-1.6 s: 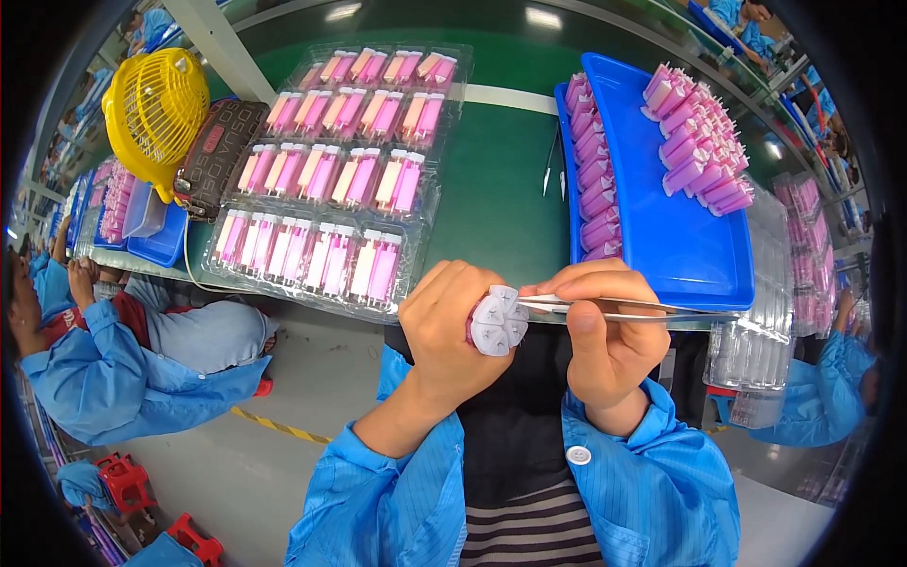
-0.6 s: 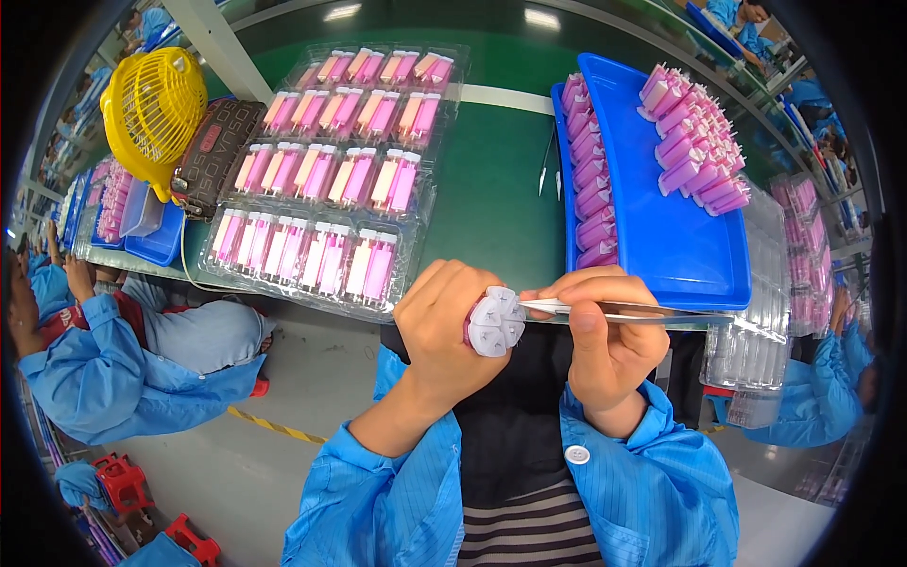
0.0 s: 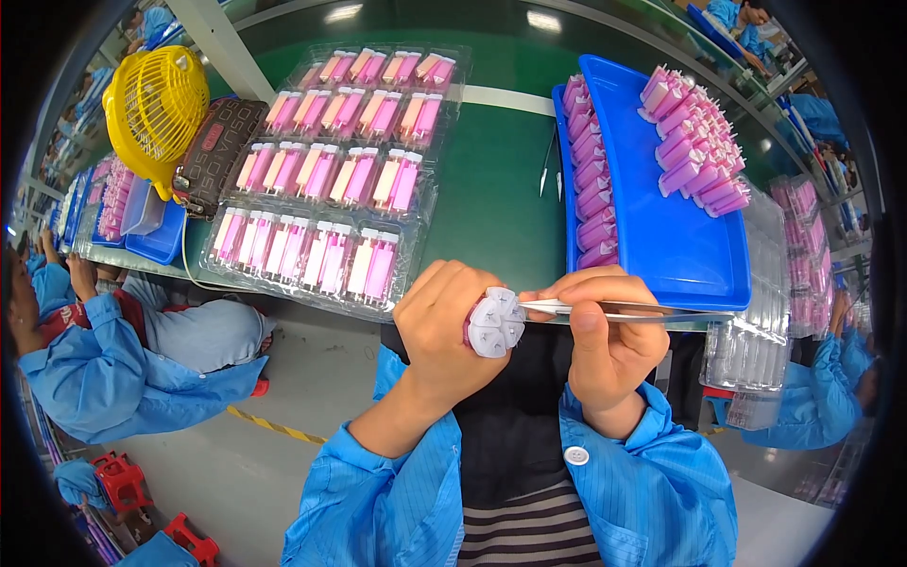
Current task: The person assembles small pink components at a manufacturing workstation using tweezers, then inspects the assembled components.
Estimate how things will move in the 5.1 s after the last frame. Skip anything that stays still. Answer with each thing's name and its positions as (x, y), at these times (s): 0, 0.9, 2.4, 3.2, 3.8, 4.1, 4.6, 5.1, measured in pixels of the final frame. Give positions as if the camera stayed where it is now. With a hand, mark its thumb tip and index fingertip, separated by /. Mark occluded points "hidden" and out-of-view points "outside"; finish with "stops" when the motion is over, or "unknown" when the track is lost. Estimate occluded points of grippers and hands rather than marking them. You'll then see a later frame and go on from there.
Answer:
bundle of pink components with white caps: (493, 322) (487, 321) (492, 316) (496, 318) (499, 319) (500, 317) (496, 306) (512, 325)
metal tweezers with white tips: (616, 310) (625, 306) (637, 306) (624, 326) (628, 308) (627, 306) (594, 335) (620, 322)
right hand: (565, 304)/(563, 292) (565, 307)/(560, 297) (600, 311)/(582, 296) (555, 330)/(557, 316) (562, 313)/(560, 307) (557, 310)/(558, 304) (534, 342)/(545, 318) (555, 354)/(549, 328)

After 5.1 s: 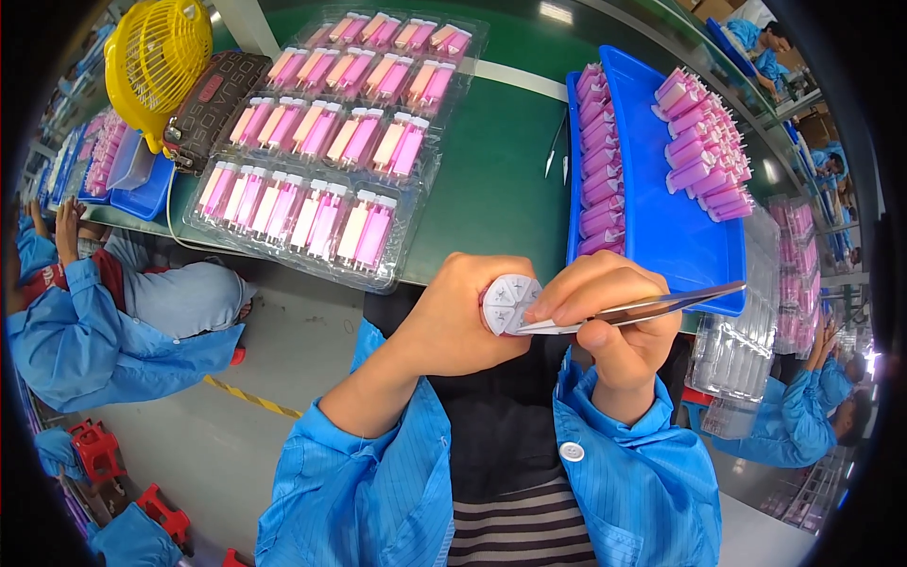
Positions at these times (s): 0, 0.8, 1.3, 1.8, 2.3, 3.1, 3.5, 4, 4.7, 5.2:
bundle of pink components with white caps: (510, 305) (507, 304) (491, 290) (496, 292) (497, 293) (503, 295) (511, 305) (513, 284) (508, 267) (322, 37)
metal tweezers with white tips: (632, 309) (620, 334) (605, 347) (616, 330) (646, 325) (619, 338) (620, 313) (620, 311) (659, 318) (548, 286)
left hand: (535, 340)/(523, 310) (527, 332)/(526, 307) (520, 308)/(514, 286) (528, 315)/(520, 291) (516, 294)/(508, 278) (529, 292)/(511, 276) (528, 290)/(521, 278) (532, 284)/(524, 261) (555, 283)/(539, 272) (348, 51)/(326, 43)
right hand: (562, 337)/(557, 309) (529, 336)/(540, 317) (572, 379)/(553, 303) (581, 357)/(588, 272) (625, 363)/(613, 273) (591, 388)/(577, 294) (589, 339)/(582, 264) (593, 327)/(581, 263) (650, 347)/(646, 265) (518, 286)/(519, 258)

